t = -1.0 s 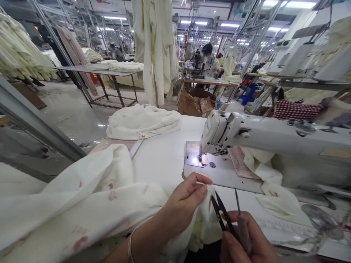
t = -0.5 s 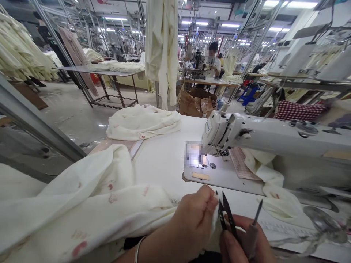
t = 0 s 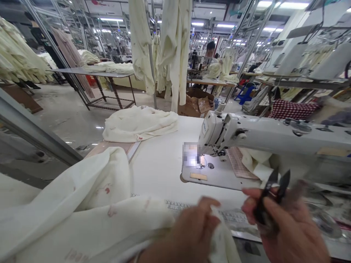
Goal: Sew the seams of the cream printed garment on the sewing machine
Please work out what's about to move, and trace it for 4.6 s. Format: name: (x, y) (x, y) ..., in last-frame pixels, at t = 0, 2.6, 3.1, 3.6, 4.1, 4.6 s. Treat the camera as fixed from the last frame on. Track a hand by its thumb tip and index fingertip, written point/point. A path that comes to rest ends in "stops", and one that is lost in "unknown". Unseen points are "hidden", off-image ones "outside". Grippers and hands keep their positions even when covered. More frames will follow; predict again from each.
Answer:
cream printed garment: (107, 216) (89, 210) (71, 219) (41, 233) (47, 228) (57, 221)
black thread snips: (270, 199) (296, 235) (304, 234) (255, 222) (194, 208) (191, 204)
awl with pale handle: (292, 197) (282, 225) (274, 224) stops
left hand: (222, 221)/(224, 226) (165, 204)/(167, 195) unknown
right hand: (264, 196)/(262, 193) (296, 230)/(289, 221) (332, 237)/(314, 238) unknown

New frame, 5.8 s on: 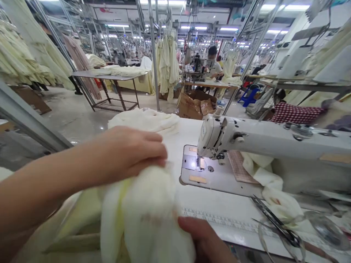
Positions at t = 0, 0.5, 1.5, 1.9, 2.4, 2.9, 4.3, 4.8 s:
cream printed garment: (115, 216) (121, 196) (108, 191) (99, 205) (107, 214) (126, 191) (126, 193) (132, 178)
left hand: (167, 163)/(164, 168) (185, 162)/(183, 149) (183, 197)/(180, 187) (186, 191)/(192, 194) (167, 164)/(172, 164) (187, 173)/(190, 173) (184, 154)/(184, 159) (189, 163)/(189, 164)

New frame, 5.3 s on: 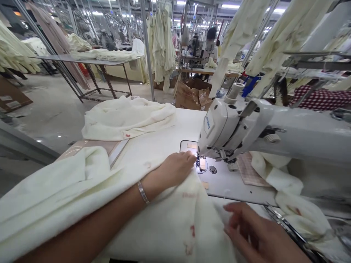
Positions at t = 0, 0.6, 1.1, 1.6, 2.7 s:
cream printed garment: (112, 191) (114, 185) (109, 205) (116, 181) (116, 189)
left hand: (191, 164)/(190, 166) (190, 164)/(189, 165) (194, 194)/(198, 179) (197, 192)/(201, 173) (191, 181)/(197, 176)

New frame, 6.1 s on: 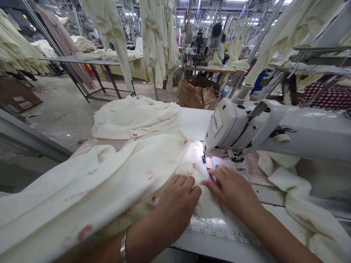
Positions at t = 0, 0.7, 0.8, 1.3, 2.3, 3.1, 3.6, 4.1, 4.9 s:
cream printed garment: (118, 183) (125, 160) (125, 162) (120, 176) (115, 183) (115, 183) (115, 186) (118, 171) (148, 154)
left hand: (192, 200)/(194, 200) (198, 148)/(201, 143) (197, 152)/(201, 145) (202, 176)/(196, 181) (203, 180)/(197, 187) (200, 197)/(197, 190) (203, 198)/(199, 185) (198, 150)/(201, 144) (193, 163)/(202, 167)
right hand: (205, 178)/(210, 177) (223, 163)/(217, 162) (221, 168)/(215, 167) (200, 204)/(198, 189) (216, 202)/(212, 198) (207, 193)/(204, 194) (207, 199)/(206, 203) (208, 183)/(205, 186) (211, 183)/(208, 185)

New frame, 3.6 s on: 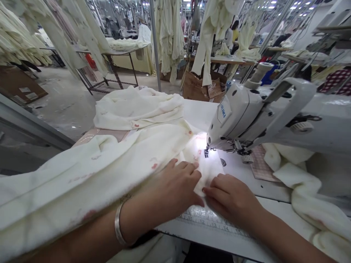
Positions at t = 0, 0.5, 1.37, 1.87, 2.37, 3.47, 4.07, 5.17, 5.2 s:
cream printed garment: (115, 174) (119, 160) (149, 144) (175, 130) (119, 162) (123, 165) stops
left hand: (205, 190)/(201, 176) (202, 142)/(204, 137) (196, 155)/(205, 159) unknown
right hand: (209, 191)/(208, 195) (210, 175)/(207, 179) (214, 176)/(211, 177) (211, 183)/(204, 179) (211, 178)/(209, 178) (208, 189)/(202, 184) (216, 180)/(214, 184) (211, 188)/(205, 186) (211, 186)/(205, 185)

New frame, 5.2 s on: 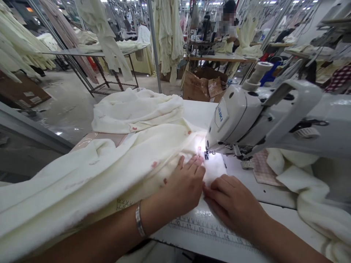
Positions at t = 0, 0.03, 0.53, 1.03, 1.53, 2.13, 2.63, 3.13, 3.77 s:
cream printed garment: (115, 174) (116, 173) (123, 164) (126, 163) (125, 164) (121, 160) (115, 173) (124, 168) (119, 163)
left hand: (201, 180)/(205, 169) (201, 179)/(205, 165) (203, 166)/(204, 146) (203, 166)/(200, 171) (203, 167)/(199, 174) (194, 157)/(193, 149) (201, 168)/(200, 166) (201, 174)/(205, 167) (191, 153)/(194, 145)
right hand: (209, 194)/(204, 192) (209, 193)/(204, 191) (211, 173)/(206, 172) (211, 174)/(205, 173) (222, 167)/(216, 164) (225, 162)/(219, 160) (218, 167)/(213, 164) (221, 171)/(220, 176) (214, 174)/(208, 171)

